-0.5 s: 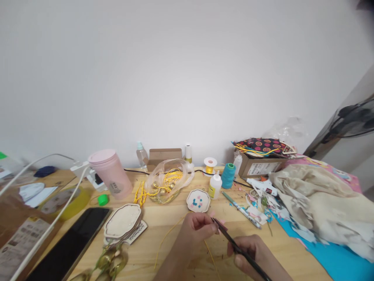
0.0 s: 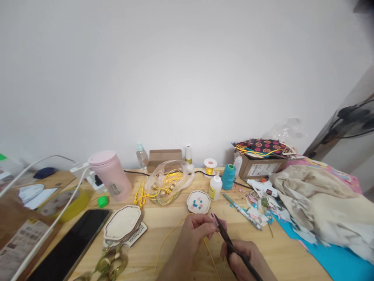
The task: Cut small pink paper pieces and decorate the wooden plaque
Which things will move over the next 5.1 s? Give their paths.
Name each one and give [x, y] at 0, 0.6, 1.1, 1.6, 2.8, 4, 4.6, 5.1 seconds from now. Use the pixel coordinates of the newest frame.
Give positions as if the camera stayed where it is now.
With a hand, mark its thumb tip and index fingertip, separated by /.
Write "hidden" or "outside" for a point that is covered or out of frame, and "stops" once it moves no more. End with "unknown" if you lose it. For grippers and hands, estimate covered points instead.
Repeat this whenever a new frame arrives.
black scissors: [231, 247] [231, 245] [233, 247] [240, 247] [237, 247] [239, 250] [238, 248] [234, 247]
left hand: [217, 227]/[219, 231] [219, 220]/[220, 230] [218, 225]/[220, 232] [221, 226]/[223, 233] [221, 224]/[219, 230] [224, 229]/[221, 233] [224, 222]/[223, 225] [222, 216]/[219, 222]
right hand: [229, 252]/[223, 261] [230, 253]/[225, 263] [229, 254]/[230, 265] [236, 255]/[239, 265] [232, 253]/[237, 265] [235, 258]/[242, 271] [233, 252]/[237, 265] [232, 250]/[231, 263]

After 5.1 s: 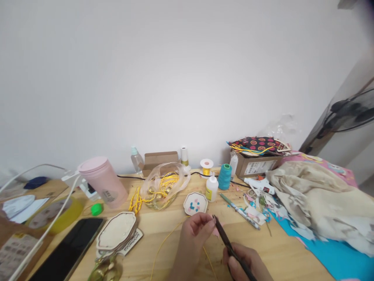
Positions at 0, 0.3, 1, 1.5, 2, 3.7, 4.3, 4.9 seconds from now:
black scissors: [231, 250] [233, 248] [231, 245] [229, 242] [230, 243] [232, 246] stops
tiny pink paper cutout: [214, 220] [213, 219] [212, 221] [211, 221] [211, 224] [214, 228] [214, 229] [214, 232]
left hand: [218, 219]/[215, 225] [216, 218]/[214, 224] [215, 221]/[214, 226] [213, 219]/[213, 226] [213, 220]/[214, 229] [218, 228]/[217, 235] [218, 229]/[216, 237] [219, 230]/[217, 239]
right hand: [229, 254]/[228, 266] [227, 270]/[229, 262] [225, 265]/[221, 255] [223, 251]/[218, 251] [224, 250]/[222, 253] [220, 255]/[217, 251] [219, 255]/[217, 253] [227, 256]/[221, 255]

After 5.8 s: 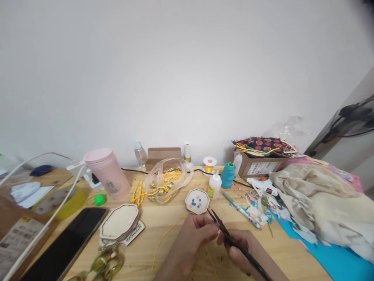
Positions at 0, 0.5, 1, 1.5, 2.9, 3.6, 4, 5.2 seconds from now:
black scissors: [233, 241] [231, 239] [227, 238] [229, 239] [231, 242] [231, 242] [231, 242] [254, 232]
tiny pink paper cutout: [218, 226] [217, 223] [217, 223] [216, 223] [215, 220] [215, 222] [216, 223] [197, 202]
left hand: [221, 227]/[223, 234] [220, 221]/[221, 228] [218, 224]/[217, 228] [218, 224]/[218, 229] [215, 218]/[214, 223] [216, 220]/[214, 226] [218, 220]/[214, 226] [200, 199]/[199, 199]
right hand: [228, 249]/[220, 248] [227, 245]/[219, 244] [223, 242]/[215, 244] [224, 243]/[220, 245] [221, 250]/[219, 248] [227, 249]/[217, 249] [225, 244]/[219, 250] [245, 221]/[244, 237]

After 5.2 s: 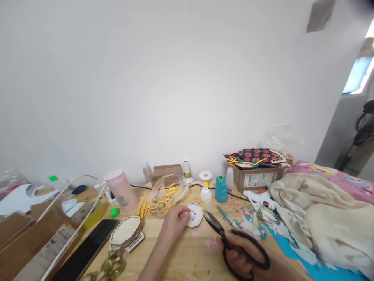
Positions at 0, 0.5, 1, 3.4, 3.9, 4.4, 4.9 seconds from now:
black scissors: [233, 242] [251, 222] [246, 216] [217, 236] [216, 235] stops
pink paper scrap: [211, 244] [211, 244] hidden [209, 216] [210, 220] stops
left hand: [192, 211]/[192, 212] [210, 240]/[213, 233] [220, 246]/[218, 242] [206, 219]/[205, 227] stops
right hand: [224, 231]/[224, 247] [251, 208]/[241, 217] [245, 204]/[238, 211] [211, 242]/[210, 243] unknown

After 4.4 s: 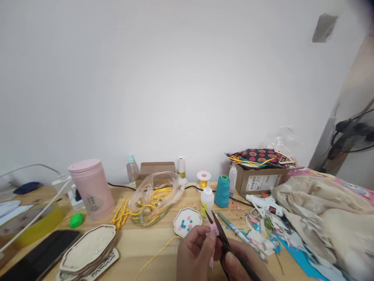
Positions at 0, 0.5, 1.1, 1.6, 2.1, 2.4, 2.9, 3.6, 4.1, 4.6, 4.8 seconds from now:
black scissors: [229, 250] [228, 248] [231, 249] [235, 252] [235, 249] [234, 250] [234, 251] [235, 255] [230, 250] stops
left hand: [218, 229]/[217, 238] [218, 229]/[217, 238] [218, 228]/[216, 238] [218, 230]/[215, 244] [221, 231]/[221, 243] [219, 228]/[219, 239] [220, 229]/[220, 241] [217, 230]/[217, 243] [216, 232]/[212, 247] [218, 226]/[215, 240] [218, 228]/[215, 245]

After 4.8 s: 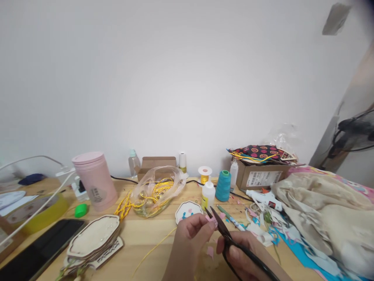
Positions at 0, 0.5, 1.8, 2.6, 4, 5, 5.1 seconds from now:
left hand: [220, 219]/[217, 235] [217, 221]/[218, 233] [217, 223]/[215, 236] [216, 227]/[215, 234] [216, 221]/[216, 233] [214, 218]/[215, 229] [214, 218]/[215, 231]
right hand: [228, 247]/[217, 258] [225, 252]/[221, 260] [225, 244]/[222, 260] [225, 253]/[227, 262] [224, 249]/[228, 262] [227, 250]/[218, 253] [227, 250]/[218, 254]

